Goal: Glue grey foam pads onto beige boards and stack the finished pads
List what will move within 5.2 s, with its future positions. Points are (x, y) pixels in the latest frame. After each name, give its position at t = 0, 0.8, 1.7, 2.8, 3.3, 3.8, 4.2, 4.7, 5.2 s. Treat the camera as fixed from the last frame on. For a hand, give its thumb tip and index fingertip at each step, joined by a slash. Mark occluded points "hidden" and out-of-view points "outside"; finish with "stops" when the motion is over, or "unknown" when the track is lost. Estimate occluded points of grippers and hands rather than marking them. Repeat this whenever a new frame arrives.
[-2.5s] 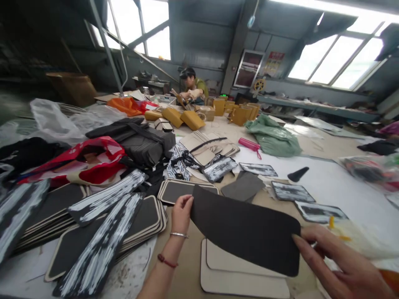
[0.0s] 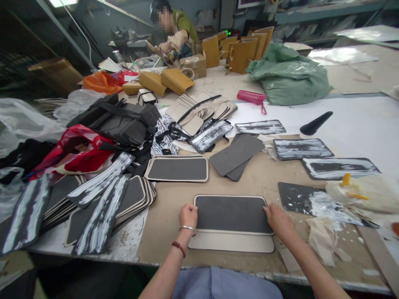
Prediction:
grey foam pad: (231, 214) (230, 214) (230, 216) (222, 224) (223, 224) (219, 224) (215, 223) (216, 224) (222, 225)
beige board: (231, 215) (232, 214) (230, 220) (217, 227) (218, 226) (217, 226) (214, 224) (216, 224) (220, 226)
left hand: (195, 208)/(197, 211) (198, 204)/(194, 208) (199, 209)/(198, 211) (190, 214)/(185, 222) (190, 215)/(186, 223) (189, 218)/(182, 225) (190, 218)/(183, 224) stops
right hand: (266, 208)/(268, 213) (265, 208)/(268, 214) (268, 211)/(272, 220) (259, 222)/(263, 229) (259, 222)/(262, 230) (255, 222)/(261, 216) (232, 222)/(239, 204) (233, 224)/(237, 208) (258, 224)/(262, 232)

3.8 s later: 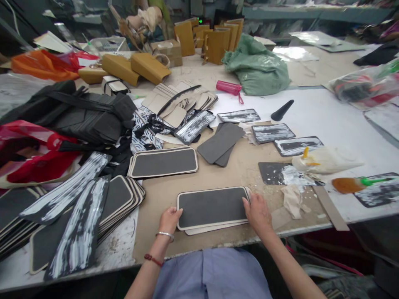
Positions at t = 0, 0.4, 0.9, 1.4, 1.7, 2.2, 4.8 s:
grey foam pad: (213, 208) (209, 208) (211, 208) (216, 208) (216, 208) (185, 182) (163, 162)
beige board: (213, 208) (209, 208) (211, 209) (216, 209) (216, 209) (185, 182) (163, 163)
left hand: (184, 208)/(178, 216) (185, 208)/(179, 215) (186, 208)/(182, 213) (185, 209)/(181, 214) (183, 209)/(180, 213) (149, 182)/(148, 185) unknown
right hand: (244, 198)/(248, 192) (225, 203)/(229, 186) (226, 205)/(228, 189) (246, 200)/(250, 206) (246, 200)/(251, 208) (213, 172)/(221, 180) (185, 141)/(186, 143)

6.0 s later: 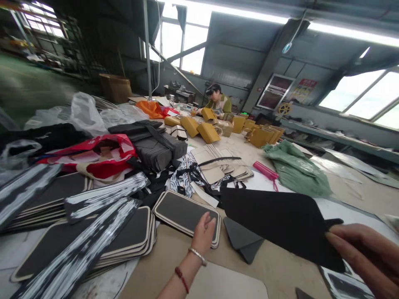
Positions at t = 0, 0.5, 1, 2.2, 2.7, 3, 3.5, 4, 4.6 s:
grey foam pad: (277, 220) (282, 277) outside outside outside outside outside outside (231, 291)
beige board: (228, 284) (228, 284) (228, 284) outside outside outside outside stops
left hand: (217, 218)/(212, 215) (201, 247)/(198, 251) (182, 292)/outside (183, 291)/outside (181, 292)/outside (180, 292)/outside (181, 294)/(198, 279) (184, 298)/(207, 295) outside/(207, 294)

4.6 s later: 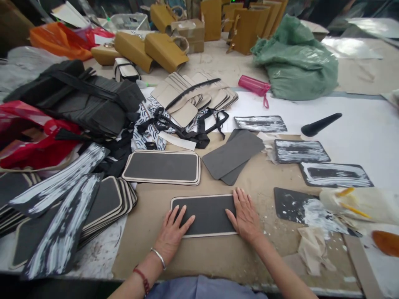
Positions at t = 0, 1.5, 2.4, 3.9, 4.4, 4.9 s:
grey foam pad: (207, 215) (209, 218) (210, 223) hidden hidden (185, 192)
beige board: (207, 216) (209, 220) (210, 224) hidden hidden (185, 194)
left hand: (177, 226)/(194, 217) (172, 218)/(174, 215) (173, 220)/(174, 217) (137, 196)/(139, 190) unknown
right hand: (228, 209)/(233, 191) (246, 212)/(248, 216) unknown

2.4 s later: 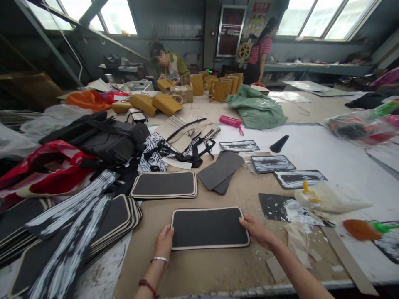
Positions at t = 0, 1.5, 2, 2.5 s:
grey foam pad: (209, 228) hidden hidden (186, 196)
beige board: (209, 228) hidden hidden (186, 197)
left hand: (176, 226)/(176, 226) (145, 207)/(146, 204) unknown

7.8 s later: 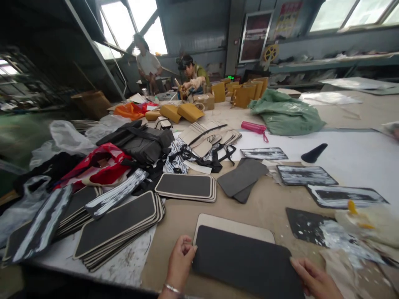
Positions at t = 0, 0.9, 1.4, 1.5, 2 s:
grey foam pad: (244, 262) (234, 244) stops
beige board: (236, 228) (233, 245) stops
left hand: (198, 246)/(191, 243) (196, 233)/(194, 231) stops

